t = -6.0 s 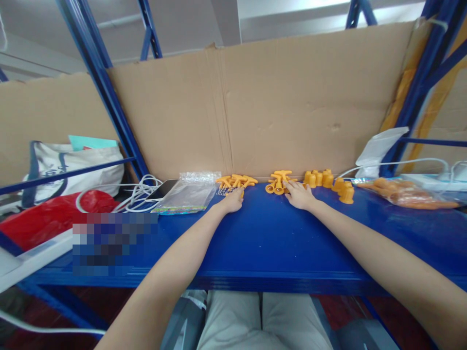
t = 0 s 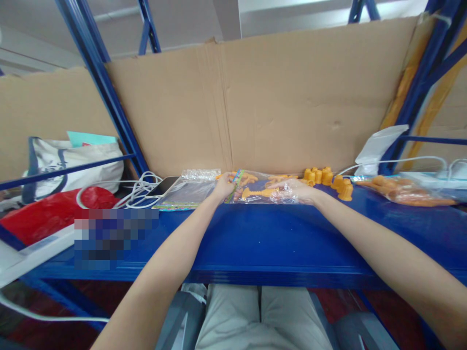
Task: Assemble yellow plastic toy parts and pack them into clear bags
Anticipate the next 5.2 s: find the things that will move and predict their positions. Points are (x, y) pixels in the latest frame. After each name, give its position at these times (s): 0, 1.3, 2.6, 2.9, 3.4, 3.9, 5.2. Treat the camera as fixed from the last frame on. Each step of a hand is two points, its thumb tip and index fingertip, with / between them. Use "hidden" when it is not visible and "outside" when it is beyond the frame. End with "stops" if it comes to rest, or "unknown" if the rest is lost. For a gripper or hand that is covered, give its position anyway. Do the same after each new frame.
clear plastic bag with colorful header: (261, 190) (263, 194) hidden (262, 194) (261, 194) (261, 194) (267, 200)
yellow T-handled toy part: (258, 193) (252, 197) hidden (249, 201) (248, 201) (247, 201) (262, 207)
yellow T-handled toy part: hidden hidden (285, 181) (292, 181) (303, 180) hidden (264, 189)
left hand: (236, 182)/(237, 176) (243, 188)/(247, 186) unknown
right hand: (271, 198)/(266, 191) (265, 199)/(259, 192) (282, 183)/(281, 186) (297, 183)/(296, 183) (303, 181)/(302, 182) unknown

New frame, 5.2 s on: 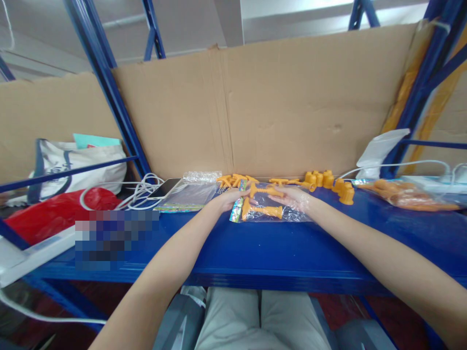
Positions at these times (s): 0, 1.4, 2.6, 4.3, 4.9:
yellow T-handled toy part: (263, 210) (260, 209) (260, 211) (253, 207) (253, 209)
yellow T-handled toy part: (266, 192) (262, 193) (260, 192) (254, 193) (254, 194)
yellow T-handled toy part: (296, 183) (296, 183) (296, 183) (300, 184) (313, 180)
left hand: (256, 191)/(257, 191) (253, 192)/(256, 193) (249, 184)/(255, 186) (245, 187)/(247, 187) (244, 190)/(248, 190)
right hand: (272, 188)/(270, 185) (274, 191)/(273, 193) (273, 194)/(272, 192) (304, 192)/(307, 188) (307, 171)/(308, 163)

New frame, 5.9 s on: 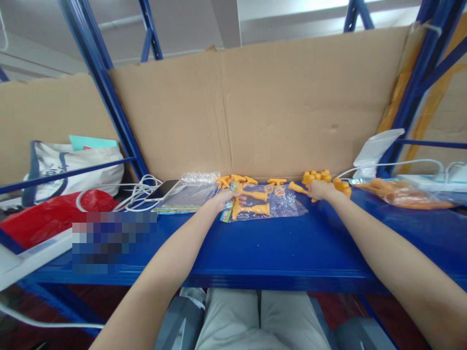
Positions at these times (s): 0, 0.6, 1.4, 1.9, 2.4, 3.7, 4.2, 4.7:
clear plastic bag with colorful header: (263, 201) (263, 201) (263, 202) (263, 202) (265, 207) (271, 207) stops
yellow T-handled toy part: (251, 209) (252, 209) (252, 210) (252, 210) (254, 215) (258, 216) stops
yellow T-handled toy part: (252, 194) (252, 194) (252, 194) (252, 194) (256, 198) (262, 202) stops
yellow T-handled toy part: (303, 191) (302, 198) (296, 202) (295, 197) (289, 195) (288, 197) (282, 196) (269, 196)
right hand: (310, 193)/(308, 192) (308, 204)/(310, 200) (302, 210)/(307, 204) (301, 204)/(303, 201) (295, 201)/(298, 199) (294, 202)/(293, 203) (289, 199)/(285, 200) (280, 195)/(275, 191)

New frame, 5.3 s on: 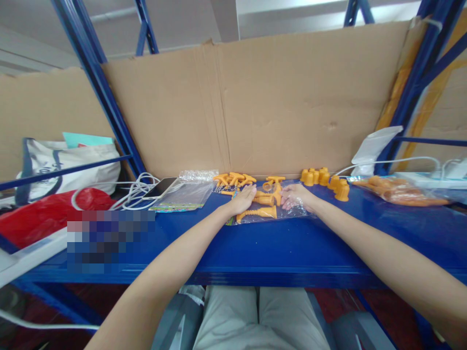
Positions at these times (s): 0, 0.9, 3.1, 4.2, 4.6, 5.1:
yellow T-handled toy part: (258, 212) (259, 212) (261, 203) stops
yellow T-handled toy part: hidden hidden (308, 190) (299, 191) (286, 191) (278, 196)
right hand: (278, 193)/(278, 195) (292, 177)/(282, 172) (313, 192)/(310, 194) (300, 194)/(304, 196) (287, 196)/(293, 201) (278, 199)/(282, 204)

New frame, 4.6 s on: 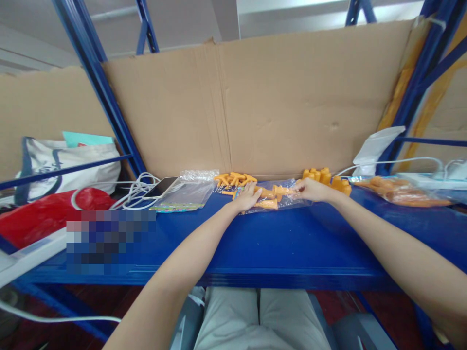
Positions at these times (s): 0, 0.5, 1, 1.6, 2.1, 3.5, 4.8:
yellow T-handled toy part: (287, 192) (279, 196) (277, 198) (280, 200) (270, 202) stops
left hand: (261, 188)/(257, 182) (264, 188)/(257, 181) (265, 192)/(257, 181) (255, 182)/(255, 180) (252, 180)/(255, 179) (254, 189)/(257, 182) (254, 186)/(255, 181)
right hand: (288, 196)/(295, 201) (279, 199)/(283, 204) (281, 199)/(277, 199) (298, 190)/(299, 198) (282, 200)/(291, 204) (308, 191)/(310, 191) unknown

